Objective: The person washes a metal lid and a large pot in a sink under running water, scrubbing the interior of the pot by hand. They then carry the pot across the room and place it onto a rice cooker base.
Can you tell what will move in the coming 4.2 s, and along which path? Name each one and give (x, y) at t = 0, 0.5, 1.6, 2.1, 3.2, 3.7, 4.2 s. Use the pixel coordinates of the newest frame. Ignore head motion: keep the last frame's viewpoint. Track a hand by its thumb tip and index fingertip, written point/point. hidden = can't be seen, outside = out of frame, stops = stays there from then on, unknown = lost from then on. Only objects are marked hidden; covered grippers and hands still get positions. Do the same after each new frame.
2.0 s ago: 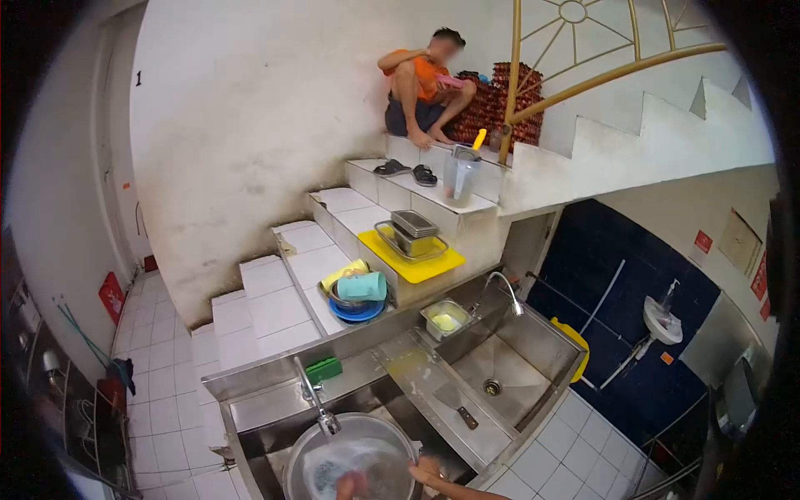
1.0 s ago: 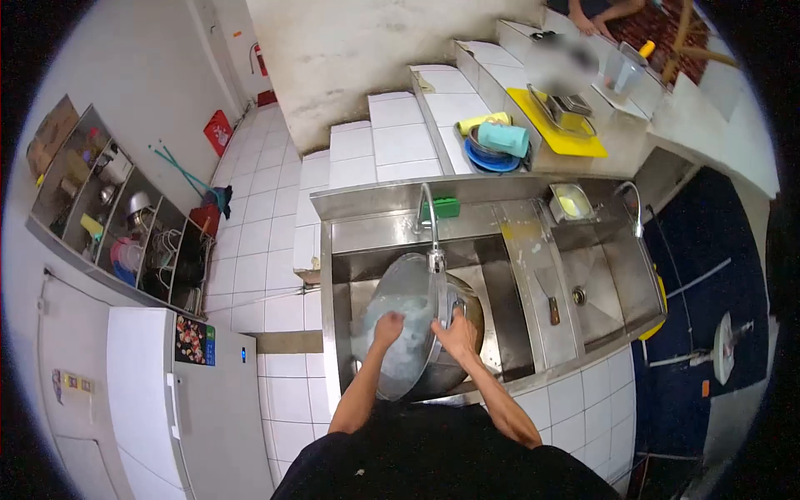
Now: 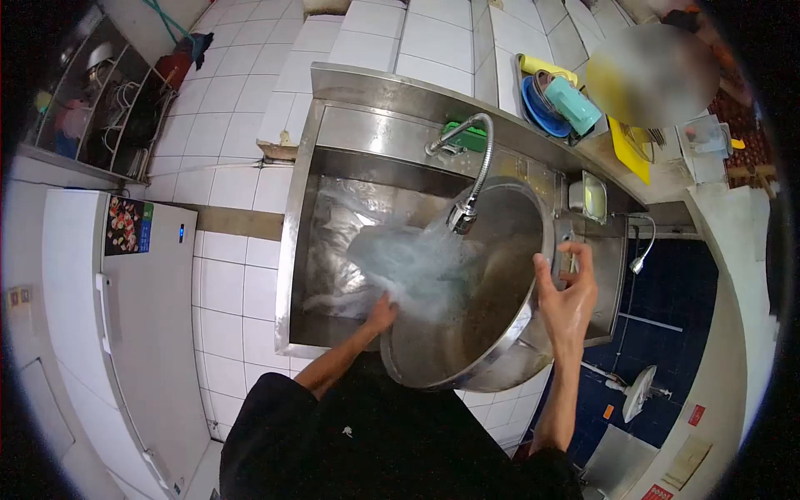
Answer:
large metal pot: (472, 285) (504, 307) (511, 319) (464, 294) (407, 265) (425, 268) (423, 264)
left hand: (395, 302)/(383, 288) (428, 326)/(428, 309) (408, 325)/(401, 310) (351, 284)/(334, 265) (333, 266)/(320, 253) (429, 253)/(433, 256) (429, 232)/(439, 235)
right hand: (544, 258)/(566, 254) (585, 230)/(595, 243) (622, 277)/(635, 285) (559, 312)/(567, 301) (464, 304)/(470, 292) (469, 307)/(476, 304) (440, 293)/(437, 288)

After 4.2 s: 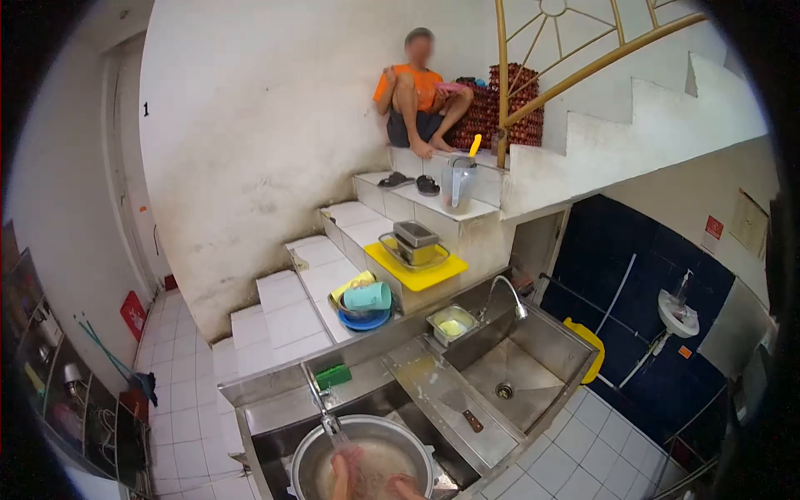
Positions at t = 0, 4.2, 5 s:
left hand: (338, 446)/(350, 444) (345, 429)/(333, 426) (333, 439)/(344, 433)
right hand: (392, 477)/(388, 475) (410, 477)/(408, 480) (359, 442)/(346, 441)

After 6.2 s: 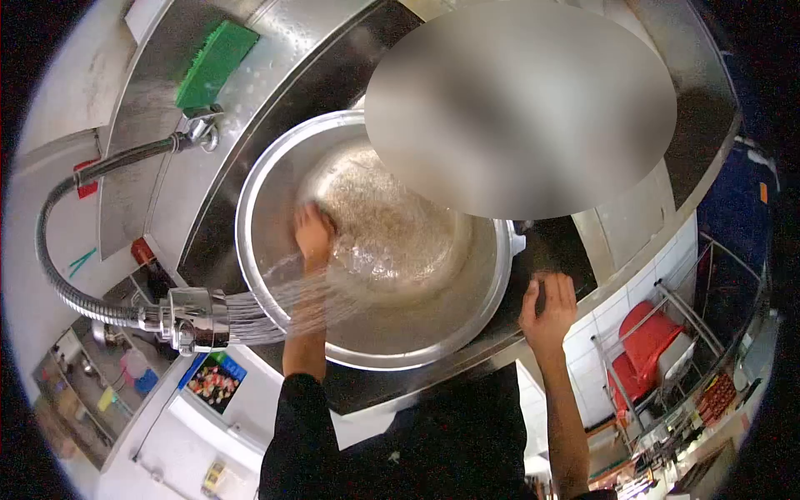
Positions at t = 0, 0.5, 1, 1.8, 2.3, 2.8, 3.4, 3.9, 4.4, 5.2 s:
left hand: (323, 212)/(314, 202) (356, 173)/(351, 172) (377, 147)/(368, 144) (279, 306)/(273, 281) (374, 338)/(376, 323) (360, 337)/(347, 314) (320, 163)/(303, 153) (437, 402)/(443, 383) (319, 279)/(349, 261) (271, 250)/(295, 215)
right hand: (536, 283)/(539, 281) (532, 280)/(535, 280) (534, 285)/(536, 287) (537, 299)/(537, 294) (540, 296)/(542, 300) (527, 289)/(533, 292) (538, 321)/(535, 308) (534, 315)/(537, 310) (527, 326)/(528, 321) (529, 313)/(530, 304)

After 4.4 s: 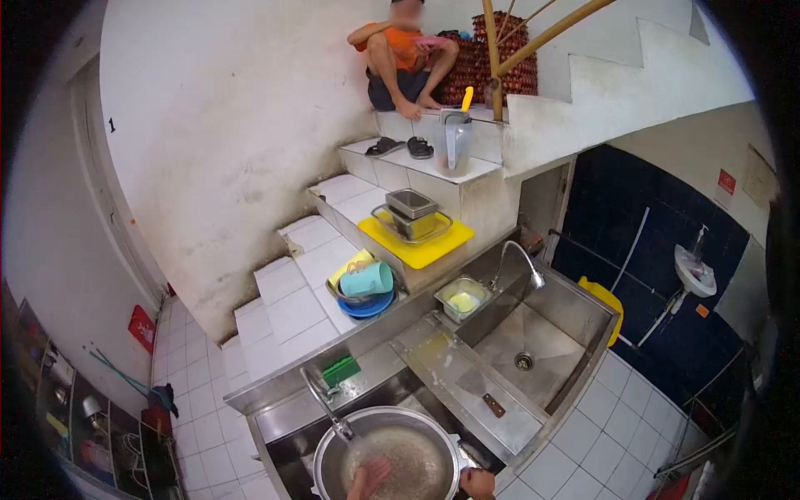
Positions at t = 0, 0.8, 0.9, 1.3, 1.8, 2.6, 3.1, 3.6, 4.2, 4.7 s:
left hand: (366, 461)/(380, 461) (356, 438)/(366, 433) (357, 434)/(369, 428) (353, 441)/(365, 437) (354, 434)/(369, 433) (348, 438)/(357, 436) (397, 465)/(394, 459) outside (373, 499)/(370, 497) (367, 453)/(363, 445)

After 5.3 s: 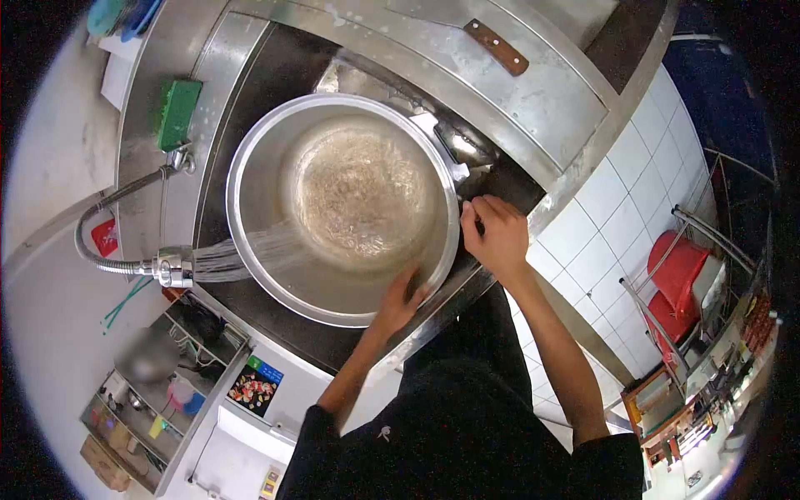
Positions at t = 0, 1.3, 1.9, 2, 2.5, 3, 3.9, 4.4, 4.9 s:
left hand: (420, 287)/(415, 266) (427, 156)/(425, 157) (250, 212)/(252, 185) (255, 233)/(251, 209) (373, 244)/(372, 235) (433, 201)/(428, 195) (322, 170)/(310, 165) (395, 132)/(381, 123) (433, 234)/(429, 229)

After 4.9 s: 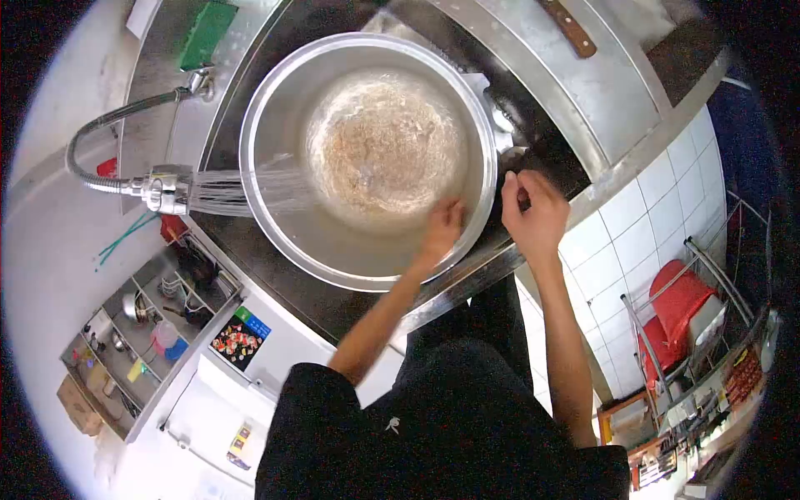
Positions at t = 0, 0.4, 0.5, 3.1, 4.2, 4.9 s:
large metal pot: (369, 161) (369, 161) (369, 161) (369, 161) (369, 161) (352, 183)
left hand: (460, 204)/(455, 199) (348, 214)/(351, 200) (324, 162)/(317, 149) (326, 269)/(324, 258) unknown

